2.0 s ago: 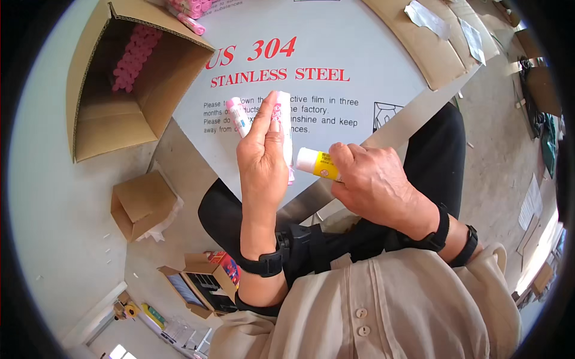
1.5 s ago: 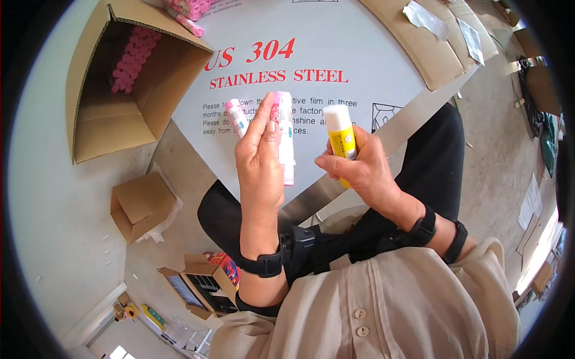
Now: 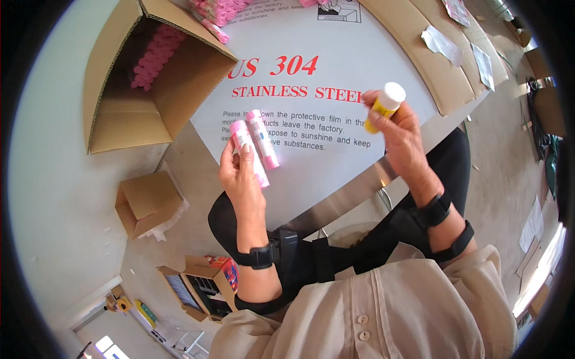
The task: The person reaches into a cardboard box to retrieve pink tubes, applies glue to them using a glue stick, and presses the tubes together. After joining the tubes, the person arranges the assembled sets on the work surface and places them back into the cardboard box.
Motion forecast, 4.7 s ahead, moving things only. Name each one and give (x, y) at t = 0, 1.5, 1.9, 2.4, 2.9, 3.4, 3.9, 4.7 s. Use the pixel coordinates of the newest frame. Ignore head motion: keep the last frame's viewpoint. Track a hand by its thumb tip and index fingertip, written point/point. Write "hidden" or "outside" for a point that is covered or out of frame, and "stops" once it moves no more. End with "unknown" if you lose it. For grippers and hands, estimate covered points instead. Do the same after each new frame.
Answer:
yellow glue stick: (384, 108) (389, 93) stops
pink labeled tube: (250, 153) (236, 126) (137, 81) hidden hidden hidden hidden hidden
pink labeled tube: (263, 139) (207, 115) (129, 74) hidden hidden hidden hidden hidden
left hand: (247, 144)/(239, 135) (243, 151)/(224, 121) (137, 83)/(130, 79) (129, 78)/(125, 74) (177, 68)/(172, 50) (194, 47)/(188, 31) (188, 43)/(175, 31) (173, 49)/(164, 44)
right hand: (370, 111)/(370, 97) (360, 160)/(355, 146) (355, 152)/(350, 145) (363, 161)/(356, 152) (364, 166)/(360, 156) (360, 169)/(359, 157) stops

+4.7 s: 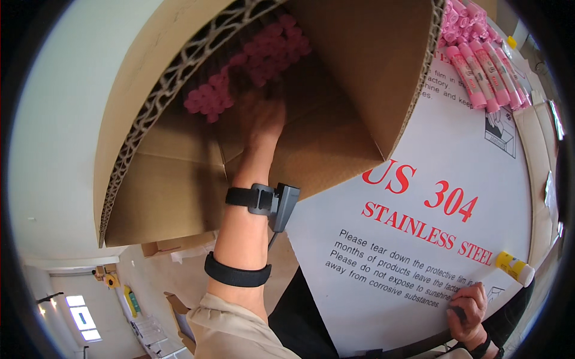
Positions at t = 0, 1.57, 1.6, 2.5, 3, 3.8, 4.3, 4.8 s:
yellow glue stick: (514, 268) (514, 268) (514, 268) (514, 268) (514, 268) (535, 236) (541, 233) (541, 233)
left hand: (275, 78)/(259, 64) (237, 91)/(232, 85) (232, 94)/(228, 87) (248, 84)/(248, 81) (312, 135)/(306, 138) (479, 125)/(456, 96) (480, 79)/(453, 66) (481, 67)/(448, 51)
right hand: (451, 313)/(456, 306) (450, 315)/(456, 307) (450, 315)/(456, 307) (449, 312)/(454, 306) (445, 308)/(452, 305) (510, 235)/(521, 220) (548, 159)/(548, 152) (491, 84)/(482, 62)

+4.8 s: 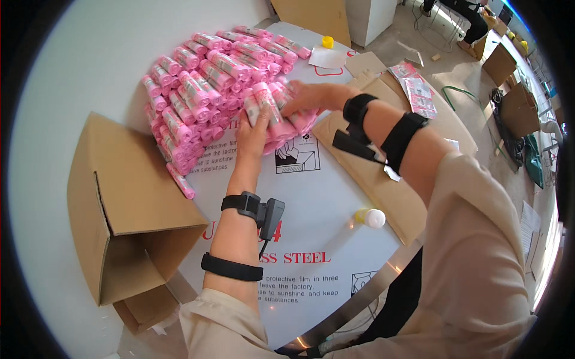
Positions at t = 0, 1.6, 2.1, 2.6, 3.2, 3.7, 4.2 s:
pink labeled tube: hidden (285, 321) (290, 335) (294, 331) (263, 302) (246, 287) (235, 299)
pink labeled tube: hidden (293, 287) (293, 287) (293, 287) (293, 287) (293, 281) (283, 325)
bunch of pink labeled tubes: (279, 111) (327, 242) stops
left hand: (269, 109)/(251, 106) (294, 326)/(280, 322) (268, 342)/(288, 328) (282, 338)/(299, 326) (263, 305)/(267, 301) (245, 291)/(239, 287) (276, 319)/(259, 291)
right hand: (282, 118)/(292, 89) (282, 308)/(287, 292) (300, 299)/(297, 302) (309, 299)/(294, 301) (301, 293)/(307, 289) (305, 281)/(308, 278) (311, 310)/(290, 319)

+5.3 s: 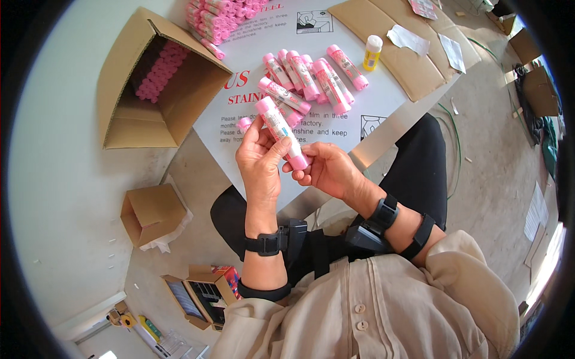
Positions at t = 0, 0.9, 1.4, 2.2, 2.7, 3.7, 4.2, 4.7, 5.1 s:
pink labeled tube: (281, 133) (258, 127) (251, 127) (236, 125) stops
pink labeled tube: (285, 95) (285, 95) (282, 99) (268, 130) (269, 131) (255, 134) (248, 118) stops
pink labeled tube: (288, 112) (288, 112) (288, 112) (288, 112) (288, 112) (288, 112) (280, 100) (271, 118) (265, 125)
left hand: (289, 137)/(269, 111) (270, 143)/(249, 120) (263, 138)/(245, 123) (259, 129)/(258, 114) (258, 129)/(260, 115) (250, 127)/(244, 116) (236, 141)/(227, 135) (241, 127)/(240, 120) (265, 129)/(263, 115)
right hand: (307, 145)/(289, 154) (304, 124)/(309, 110) (298, 106)/(297, 99) (291, 147)/(279, 137) (284, 161)/(282, 133) (284, 157)/(286, 145) (288, 121)/(301, 110) (291, 134)/(285, 138) (283, 152)/(281, 144)

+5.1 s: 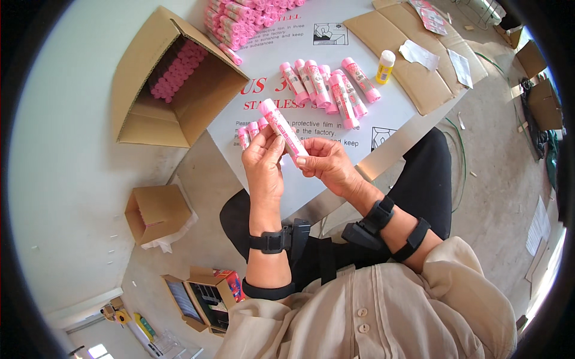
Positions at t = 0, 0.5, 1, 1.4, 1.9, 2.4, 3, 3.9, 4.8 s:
pink labeled tube: (283, 131) (286, 134) (289, 133) (289, 132) (292, 142) (286, 142) (287, 159) stops
pink labeled tube: (294, 83) (294, 83) (294, 83) (294, 83) (294, 83) (281, 89) (286, 122) (292, 138) (296, 136)
left hand: (281, 135)/(279, 122) (282, 135)/(282, 123) (289, 136)/(284, 123) (285, 133)/(285, 121) (292, 144)/(281, 130) (282, 142)/(275, 128) (269, 120)/(272, 113) (279, 127)/(282, 121) (275, 118)/(273, 113)
right hand: (296, 159)/(294, 151) (312, 148)/(298, 154) (308, 149)/(298, 153) (303, 152)/(297, 154) (308, 122)/(313, 111) (297, 108)/(299, 92) (296, 145)/(292, 144) (310, 143)/(292, 158) (314, 145)/(294, 163)

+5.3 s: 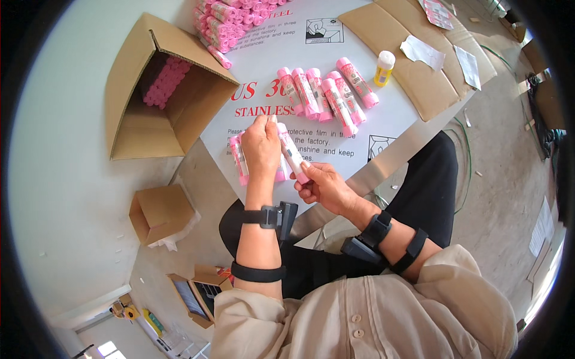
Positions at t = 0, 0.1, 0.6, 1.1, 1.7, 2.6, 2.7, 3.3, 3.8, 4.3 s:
pink labeled tube: (293, 153) (298, 153) (297, 150) (297, 129) (297, 129) (297, 129) (297, 129) (297, 129) (297, 129) hidden
pink labeled tube: (290, 91) (290, 91) (294, 88) (302, 109) (304, 122) (305, 128) (303, 128) (301, 127) (307, 140) (303, 158)
left hand: (274, 119)/(271, 123) (277, 108)/(273, 112) (300, 105)/(293, 103) (302, 126)/(299, 117) (298, 140)/(293, 126) (291, 129)/(270, 104) (286, 127)/(268, 104) (288, 122)/(276, 103) (280, 132)/(277, 112) (314, 118)/(292, 97)
right hand: (304, 160)/(293, 177) (304, 160)/(298, 175) (307, 170)/(318, 164) (311, 153)/(320, 128) (311, 143)/(303, 144) (322, 142)/(307, 147) (321, 142)/(305, 147) (313, 150)/(306, 144) (312, 168)/(323, 156) (321, 142)/(324, 146)

